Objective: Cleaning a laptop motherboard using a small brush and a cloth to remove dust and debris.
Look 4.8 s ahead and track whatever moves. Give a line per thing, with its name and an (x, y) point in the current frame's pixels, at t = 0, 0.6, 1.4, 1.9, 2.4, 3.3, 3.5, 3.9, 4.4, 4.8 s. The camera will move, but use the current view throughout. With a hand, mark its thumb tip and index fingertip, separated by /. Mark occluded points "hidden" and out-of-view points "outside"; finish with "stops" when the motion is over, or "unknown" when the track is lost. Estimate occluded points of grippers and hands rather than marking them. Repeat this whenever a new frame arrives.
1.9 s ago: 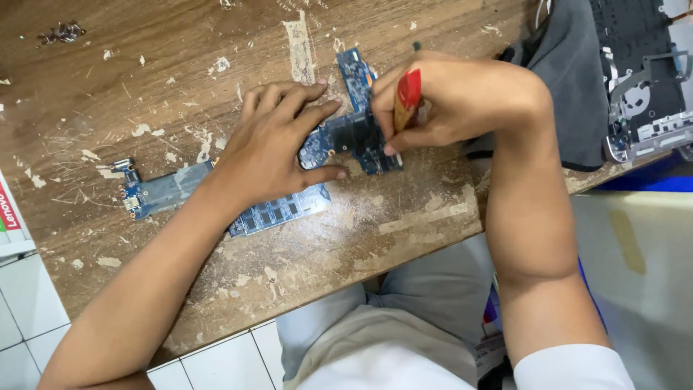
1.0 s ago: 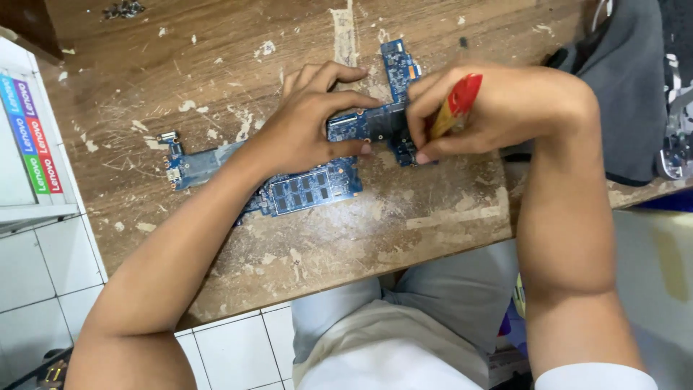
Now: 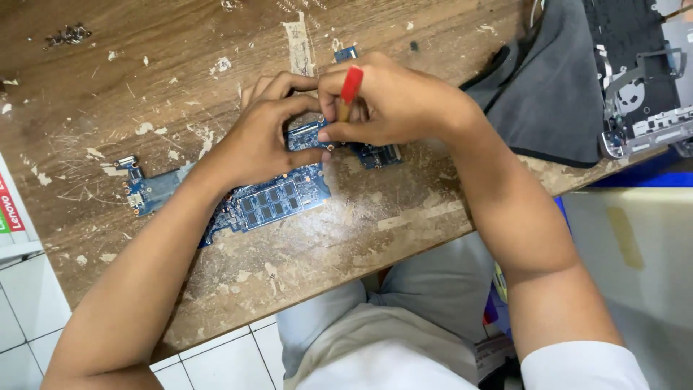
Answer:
small wooden brush with red tip: (346, 103) (395, 62) (388, 106) (384, 99) stops
gray and yellow cloth: (547, 92) (547, 92) (547, 92) (527, 102) (445, 86) (414, 10) outside stops
blue laptop motherboard: (279, 171) (279, 171) (272, 164) (268, 168) (272, 172) (263, 168) (270, 169) (273, 164) (276, 159) (271, 165)
left hand: (330, 163)/(331, 116) (338, 152)/(336, 122) (329, 149)/(320, 108) (332, 157)/(327, 112) (344, 149)/(338, 121) (342, 153)/(338, 118) (339, 149)/(334, 119) (338, 148)/(335, 119) (338, 153)/(335, 119) (337, 170)/(329, 120)
right hand: (318, 134)/(334, 116) (389, 88)/(391, 54) (381, 88)/(401, 83) (534, 32)/outside (424, 27)/outside (432, 15)/outside (544, 24)/(570, 13) (594, 112)/(627, 102) (616, 109)/(620, 106) (512, 108)/(506, 109)

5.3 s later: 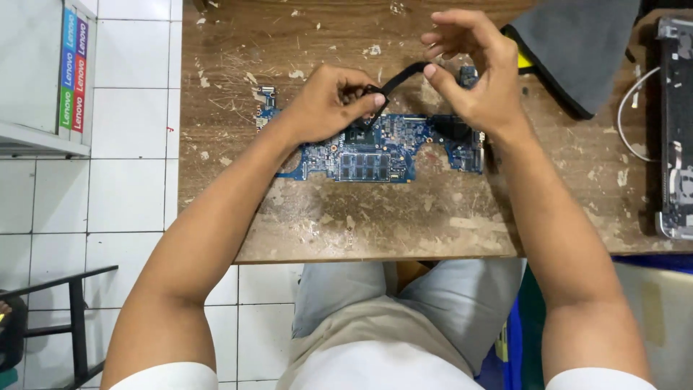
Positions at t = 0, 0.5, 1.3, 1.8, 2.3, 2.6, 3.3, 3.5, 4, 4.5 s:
black curved CPU frame piece: (398, 79) (394, 113) (386, 114) (413, 88) (437, 70) (451, 60) (428, 79) (408, 93) (397, 103) (394, 100)
blue laptop motherboard: (368, 143) (368, 143) (368, 143) (368, 143) (356, 129) (352, 122) (375, 107) (385, 110) (379, 104) (379, 104)
left hand: (384, 102)/(377, 113) (388, 124)/(365, 136) (361, 181)/(397, 78) (362, 188)/(401, 72) (351, 185)/(393, 69) (350, 178)/(388, 61) (379, 151)/(395, 57) (379, 136)/(387, 63) (350, 110)/(373, 79) (361, 111)/(368, 84)
right hand: (427, 65)/(431, 29) (399, 117)/(401, 114) (395, 115)/(400, 111) (423, 83)/(429, 82) (498, 37)/(501, 38) (484, 72)/(486, 68) (442, 83)/(444, 80) (422, 102)/(426, 96) (410, 113)/(413, 110) (406, 109)/(406, 105)

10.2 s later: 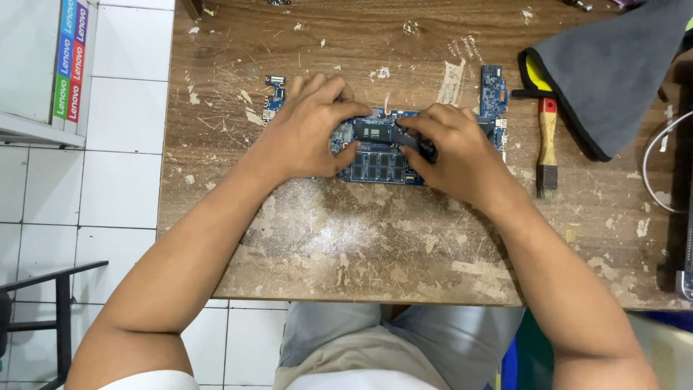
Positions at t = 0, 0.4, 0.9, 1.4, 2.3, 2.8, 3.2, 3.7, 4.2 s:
left hand: (352, 148)/(363, 120) (361, 154)/(367, 116) (359, 153)/(365, 121) (337, 131)/(357, 110) (358, 147)/(361, 117) stops
right hand: (408, 152)/(402, 128) (404, 149)/(398, 127) (402, 148)/(395, 132) (401, 147)/(394, 147) (423, 143)/(420, 133) (407, 154)/(404, 136) (408, 145)/(399, 131) (401, 151)/(396, 126) (398, 153)/(396, 125)

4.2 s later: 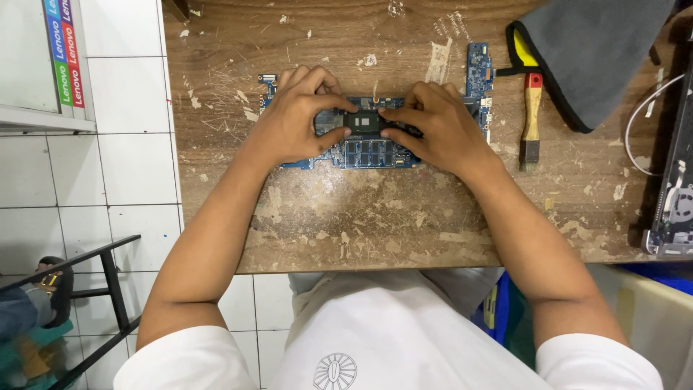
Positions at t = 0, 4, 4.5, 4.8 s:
left hand: (350, 140)/(354, 111) (347, 118)/(344, 110) stops

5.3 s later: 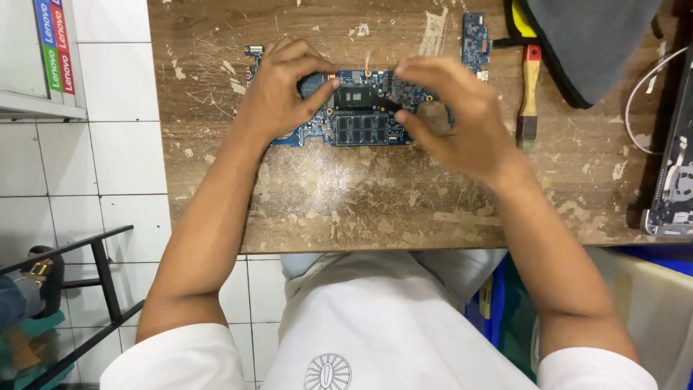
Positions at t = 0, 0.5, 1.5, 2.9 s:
small wooden brush with red tip: (528, 95) (528, 95) (528, 95) (442, 77)
left hand: (339, 85)/(335, 72) (339, 108)/(338, 83) (348, 106)/(347, 87) (380, 111)/(383, 89)
right hand: (397, 116)/(399, 74) (385, 126)/(382, 106) (395, 120)/(393, 102) (429, 112)/(449, 104)

